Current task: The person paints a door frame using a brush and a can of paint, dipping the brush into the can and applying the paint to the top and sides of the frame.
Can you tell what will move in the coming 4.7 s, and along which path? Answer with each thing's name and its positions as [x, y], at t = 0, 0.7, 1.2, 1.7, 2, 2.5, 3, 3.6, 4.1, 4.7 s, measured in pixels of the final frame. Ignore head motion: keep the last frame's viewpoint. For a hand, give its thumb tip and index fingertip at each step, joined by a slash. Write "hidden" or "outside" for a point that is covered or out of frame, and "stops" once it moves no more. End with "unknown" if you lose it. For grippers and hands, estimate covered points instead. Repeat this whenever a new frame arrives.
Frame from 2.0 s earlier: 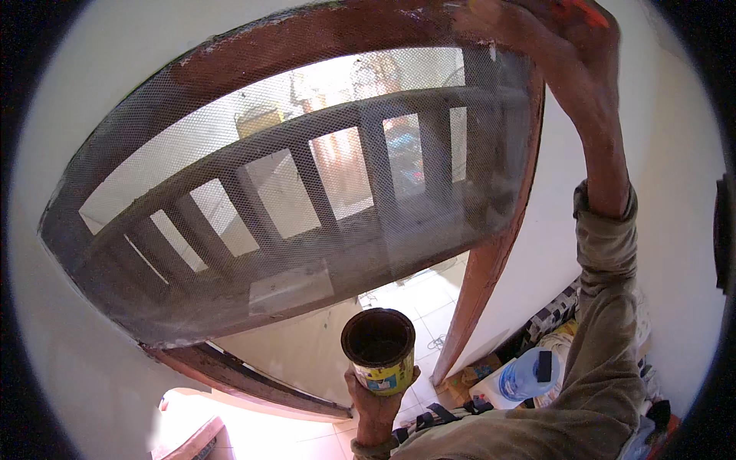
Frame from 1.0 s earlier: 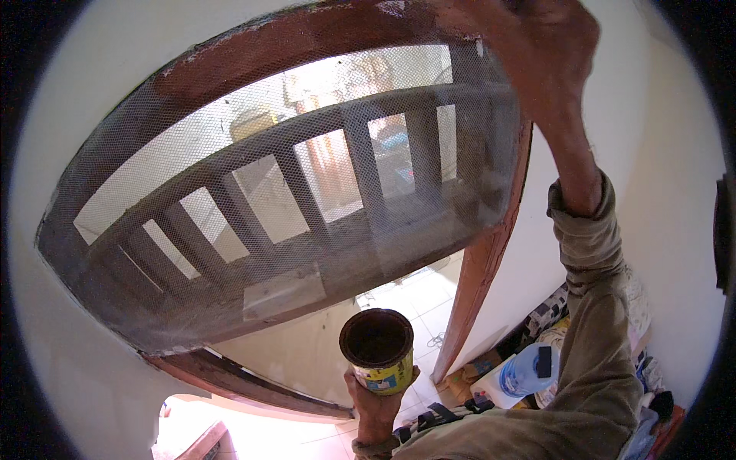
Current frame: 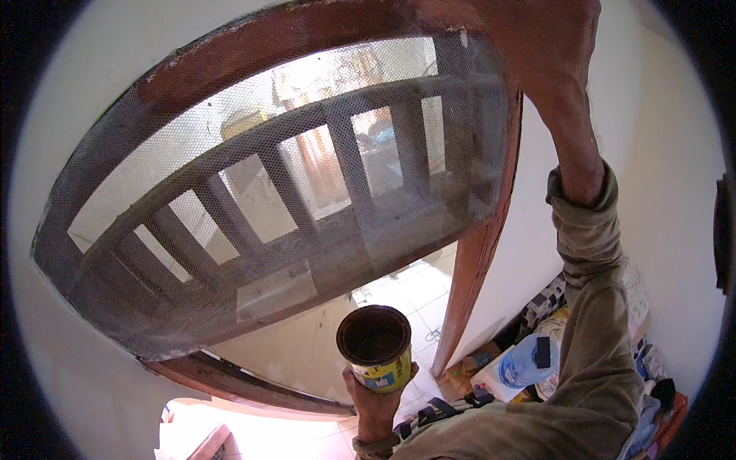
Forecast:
yellow paint can: [375, 348] [369, 357] [362, 360] [333, 372] [334, 370] [351, 373] [304, 384] [226, 392] [168, 397] [215, 403]
paintbrush with orange-tipped handle: hidden outside [468, 143] [385, 304] [349, 329] [332, 355] [312, 341] [220, 353] [66, 302] [55, 290]
left hand: [348, 361]/[376, 340] [381, 381]/[363, 351] [327, 382]/[354, 356] [340, 398]/[323, 374] [312, 406]/[321, 371] [321, 407]/[328, 379] [282, 420]/[293, 392] [224, 423]/[220, 396] [183, 412]/[170, 399] [213, 437]/[209, 408]
right hand: outside outside [510, 131]/[499, 110] [408, 290]/[403, 269] [362, 329]/[352, 319] [335, 370]/[325, 353] [333, 313]/[327, 320] [250, 345]/[237, 335] [74, 310]/[62, 295] [59, 294]/[52, 288]

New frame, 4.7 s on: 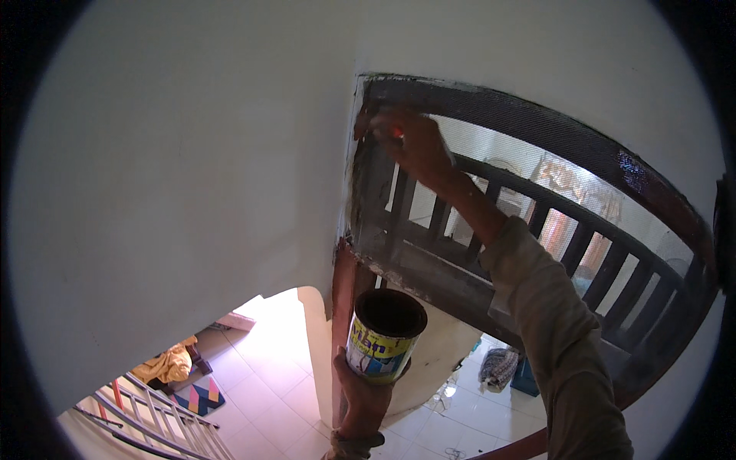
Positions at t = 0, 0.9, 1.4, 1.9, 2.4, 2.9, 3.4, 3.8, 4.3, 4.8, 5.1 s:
yellow paint can: [384, 336] [383, 350] [382, 351] [382, 357] [381, 359] [369, 371] [368, 379] stops
paintbrush with orange-tipped handle: [377, 124] [374, 97] [376, 82] [363, 144] [358, 185] [353, 226] [350, 253] [343, 259] [340, 191] [330, 207] [324, 216]
left hand: [343, 350]/[369, 332] [340, 359]/[367, 342] [338, 361]/[366, 344] [339, 367]/[370, 352] [335, 370]/[366, 354] [321, 382]/[352, 366] [319, 391]/[346, 374] [317, 394]/[346, 376] [320, 392]/[350, 374] [320, 394]/[348, 377] [319, 396]/[346, 379]
right hand: [378, 132]/[375, 119] [376, 102]/[378, 90] [374, 85]/[377, 71] [362, 155]/[363, 143] [362, 194]/[353, 175] [355, 231]/[350, 220] [351, 258]/[346, 249] [348, 269]/[343, 261] [339, 196]/[342, 189] [328, 209]/[328, 199] [327, 218]/[325, 209]

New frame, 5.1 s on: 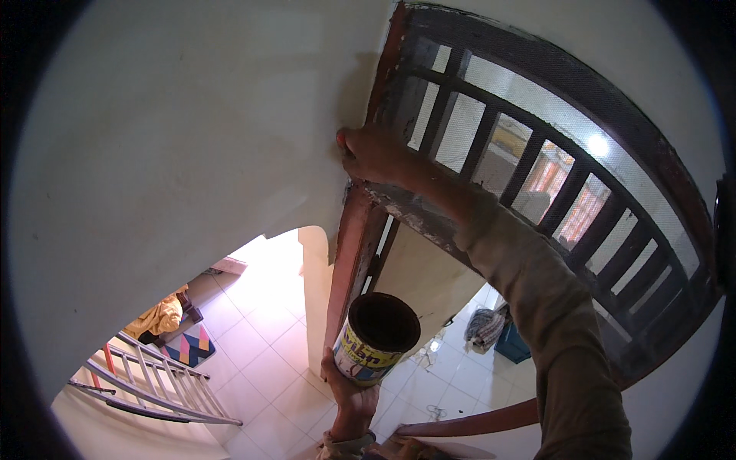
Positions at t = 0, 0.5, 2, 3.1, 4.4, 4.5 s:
paintbrush with orange-tipped handle: [346, 147] [358, 153] [365, 177] [373, 65] [369, 26] outside
right hand: [349, 149]/[347, 140] [356, 167]/[358, 153] [369, 175]/[377, 169] [362, 71]/[377, 61] [376, 30]/[368, 20] outside

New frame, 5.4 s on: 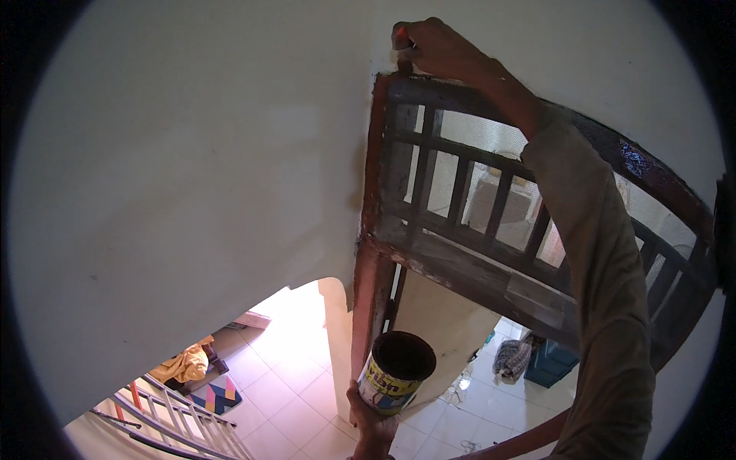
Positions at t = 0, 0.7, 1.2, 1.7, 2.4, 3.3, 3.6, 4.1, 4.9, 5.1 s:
yellow paint can: [396, 373] [400, 372] [404, 374] [403, 378] [404, 378] [398, 381] [400, 383] [387, 385] [411, 388] [432, 386]
paintbrush with orange-tipped handle: [404, 48] [471, 55] [434, 55] [364, 123] [353, 133] [329, 212] [346, 163] [348, 249] [506, 346] [482, 354]
left hand: [350, 382]/[375, 368] [353, 382]/[378, 366] [356, 383]/[385, 367] [355, 388]/[385, 372] [357, 388]/[386, 372] [351, 391]/[380, 375] [353, 392]/[378, 374] [389, 413]/[350, 388] [379, 395]/[387, 380] [389, 394]/[407, 384]
right hand: [401, 53]/[401, 44] [465, 58]/[472, 50] [430, 54]/[435, 48] [364, 127]/[361, 118] [345, 135]/[343, 122] [330, 203]/[330, 194] [339, 170]/[336, 167] [341, 253]/[338, 248] [528, 334]/[526, 328] [480, 357]/[484, 348]

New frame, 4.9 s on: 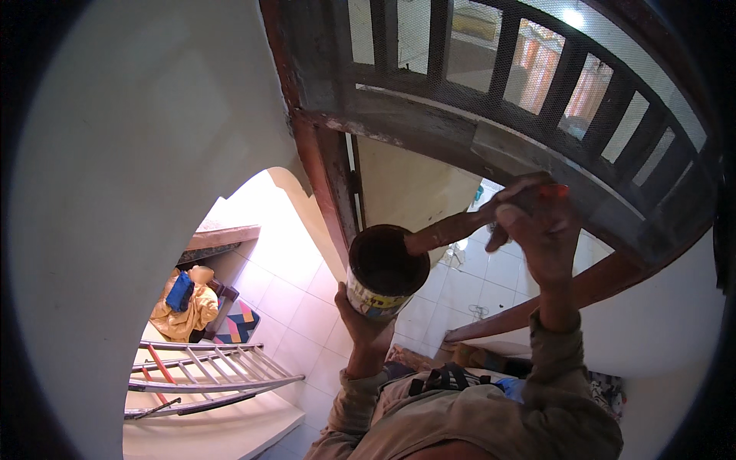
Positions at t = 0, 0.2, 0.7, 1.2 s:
yellow paint can: [386, 271] [409, 267] [403, 261] [389, 239]
paintbrush with orange-tipped handle: [481, 217] [451, 229] [461, 219] [454, 219]
left hand: [352, 287]/[360, 266] [362, 285]/[380, 268] [357, 274]/[388, 257] [343, 255]/[371, 236]
right hand: [509, 202]/[506, 193] [447, 234]/[453, 221] [463, 230]/[465, 220] [487, 214]/[485, 207]

